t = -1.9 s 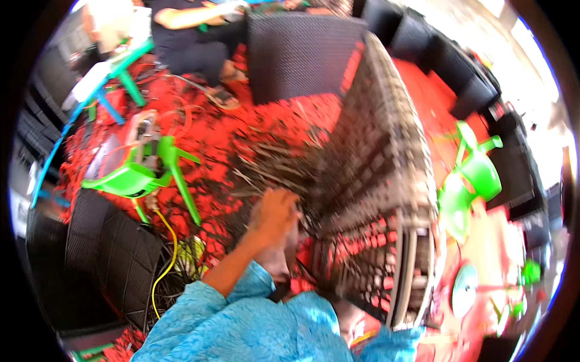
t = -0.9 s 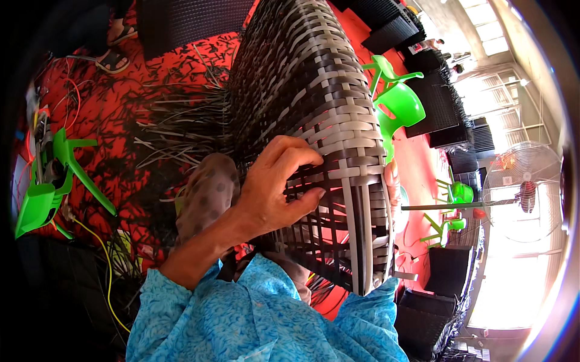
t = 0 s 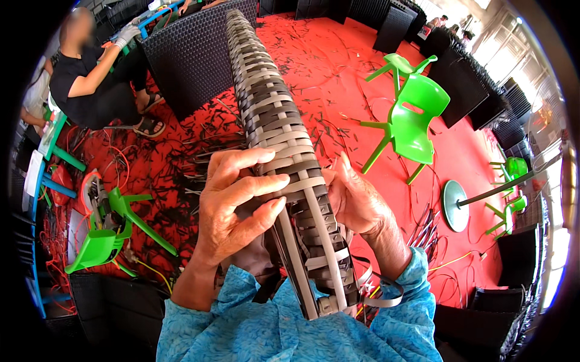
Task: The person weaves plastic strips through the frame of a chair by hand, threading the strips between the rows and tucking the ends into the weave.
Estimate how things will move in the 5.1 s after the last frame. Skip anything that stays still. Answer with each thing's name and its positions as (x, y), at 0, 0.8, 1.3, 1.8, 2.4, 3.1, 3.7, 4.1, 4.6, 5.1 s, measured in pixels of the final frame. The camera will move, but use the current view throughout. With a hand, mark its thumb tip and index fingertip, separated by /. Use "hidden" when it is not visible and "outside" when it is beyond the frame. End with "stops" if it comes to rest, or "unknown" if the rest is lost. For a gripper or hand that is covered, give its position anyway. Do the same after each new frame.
woven wicker chair frame: (283, 149) (267, 149) (266, 151) (258, 172) (256, 171) (255, 159) (265, 166) (263, 134) (272, 175) (268, 162)
long gray-brown plastic strip: hidden (284, 176) (265, 175) (239, 207) (208, 213) (219, 214) (268, 189) (308, 165) (323, 164) (308, 210)
left hand: (279, 201)/(283, 180) (269, 200)/(278, 184) (251, 203)/(249, 192) (214, 209)/(213, 198) (192, 215)/(162, 207) (172, 214)/(158, 202) (249, 195)/(248, 180) (283, 207)/(284, 194) (260, 209)/(255, 206) (256, 222)/(253, 215)
right hand: (342, 153)/(303, 171) (305, 170)/(288, 180) (286, 164)/(259, 184) (252, 215)/(234, 210) (241, 207)/(235, 212) (271, 215)/(270, 222) (296, 191)/(303, 191) (308, 193)/(314, 178) (406, 166)/(408, 168) (403, 225)/(402, 220)

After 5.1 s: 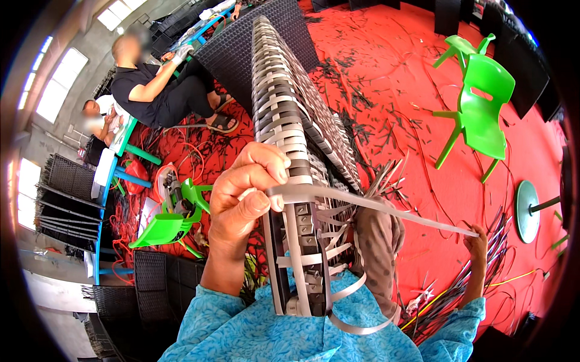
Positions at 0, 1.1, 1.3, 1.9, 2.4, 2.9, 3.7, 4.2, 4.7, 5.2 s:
woven wicker chair frame: (295, 149) (278, 152) (273, 153) (277, 150) (279, 145) (286, 157) (295, 158) stops
long gray-brown plastic strip: (367, 204) (389, 223) (378, 215) (329, 186) (311, 205) (280, 208) (306, 215) (310, 198) (283, 203) (348, 195)
left hand: (264, 205)/(277, 201) (248, 228)/(260, 211) (243, 227)/(260, 211) (264, 239)/(270, 217) (279, 231)/(277, 215) (271, 232)/(277, 212) (281, 277)/(276, 260) (282, 264)/(279, 257) (247, 186)/(251, 204) (241, 224)/(238, 221)
right hand: (472, 229)/(472, 223) (521, 267)/(517, 266) (522, 221)/(519, 218) (401, 146)/(397, 152) (272, 160)/(261, 143) (208, 140)/(213, 147) (333, 156)/(348, 157) (337, 174)/(348, 178) (320, 197)/(326, 179) (405, 158)/(386, 141)

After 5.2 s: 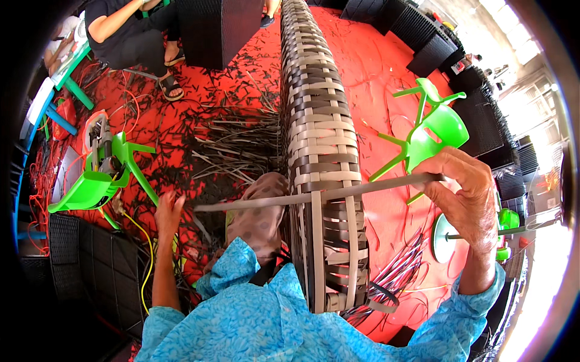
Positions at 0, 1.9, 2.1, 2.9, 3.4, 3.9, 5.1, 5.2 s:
woven wicker chair frame: (319, 149) (328, 142) (329, 142) (355, 148) (364, 148) (365, 151) (375, 154) (370, 151)
long gray-brown plastic strip: (331, 194) (334, 194) (336, 198) (359, 197) (389, 198) (396, 200) (313, 203) (324, 200)
left hand: (180, 197)/(174, 192) (292, 192)/(281, 208) (295, 193)/(293, 208) (339, 192)/(326, 212) (382, 194)/(366, 212) (388, 199)/(377, 213) (219, 148)/(222, 132) (286, 203)/(296, 192)
right hand: (427, 185)/(424, 170) (374, 183)/(339, 183) (379, 179)/(346, 182) (411, 173)/(381, 159) (421, 179)/(426, 152) (407, 199)/(432, 157) (421, 196)/(444, 161) (419, 194)/(443, 159)

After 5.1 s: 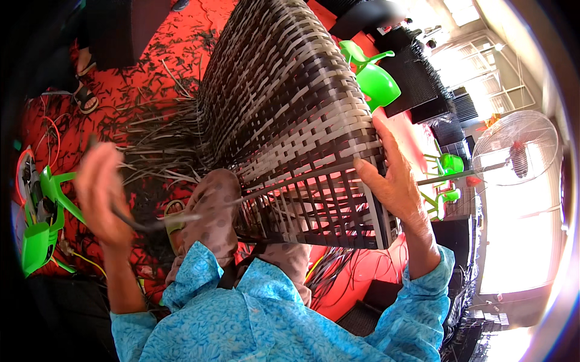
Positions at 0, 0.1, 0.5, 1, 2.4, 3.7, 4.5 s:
woven wicker chair frame: (295, 127) (288, 124) (288, 130) (288, 130) (281, 131) (272, 139) (272, 140)
long gray-brown plastic strip: (236, 201) (244, 200) (264, 217) (250, 233) (334, 214) (339, 179) (316, 183)
left hand: (121, 171)/(118, 152) (203, 214)/(210, 200) (322, 296)/(337, 287) (327, 296)/(338, 290) (337, 200)/(336, 172) (299, 182)/(300, 189) (313, 188)/(323, 176)
right hand: (357, 163)/(377, 121) (354, 161)/(375, 118) (363, 231)/(332, 207) (505, 133)/(477, 100) (366, 171)/(377, 167) (333, 229)/(327, 212) (327, 182)/(324, 173)

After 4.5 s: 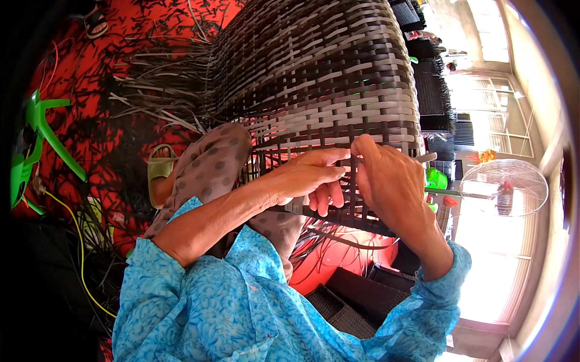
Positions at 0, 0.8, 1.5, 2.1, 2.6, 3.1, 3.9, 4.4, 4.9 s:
woven wicker chair frame: (322, 104) (313, 105) (310, 97) (310, 99) (305, 99) (309, 99) (311, 100) (314, 114) (336, 116)
long gray-brown plastic strip: (349, 161) (323, 171) (328, 165) (298, 165) (301, 163) (285, 168) (288, 162) (245, 149) (313, 165)
left hand: (344, 165)/(349, 156) (317, 166)/(315, 170) (321, 160)/(326, 161) (286, 160)/(285, 163) (296, 163)/(308, 155) (278, 165)/(275, 168) (280, 160)/(279, 162) (105, 137)/(103, 140) (196, 153)/(192, 135)
right hand: (365, 163)/(367, 154) (342, 174)/(343, 171) (337, 164)/(340, 161) (312, 164)/(316, 161) (311, 167)/(318, 165) (299, 161)/(301, 159) (292, 164)/(297, 156) (392, 231)/(422, 207) (405, 217)/(420, 196)

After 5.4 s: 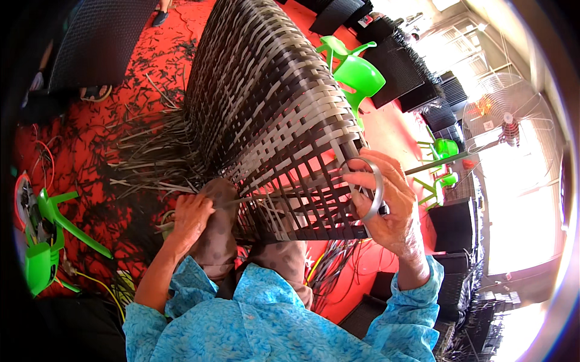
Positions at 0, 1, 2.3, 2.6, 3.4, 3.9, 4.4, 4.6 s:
woven wicker chair frame: (276, 127) (276, 120) (233, 124) (245, 127) (254, 123) (255, 118) (247, 126) (256, 126)
long gray-brown plastic strip: (290, 192) (335, 159) (305, 162) (304, 166) (300, 172) (314, 158) (304, 157) (307, 157)
left hand: (207, 207)/(203, 202) (318, 179)/(312, 166) (271, 189)/(268, 178) (278, 196)/(271, 183) (274, 172)/(287, 164) (271, 164)/(291, 161) (253, 164)/(267, 164) (264, 162)/(277, 165)
right hand: (365, 190)/(358, 173) (360, 147)/(353, 136) (340, 156)/(340, 143) (333, 165)/(336, 146) (325, 164)/(327, 154) (332, 157)/(337, 141) (343, 147)/(311, 158) (356, 137)/(315, 126)

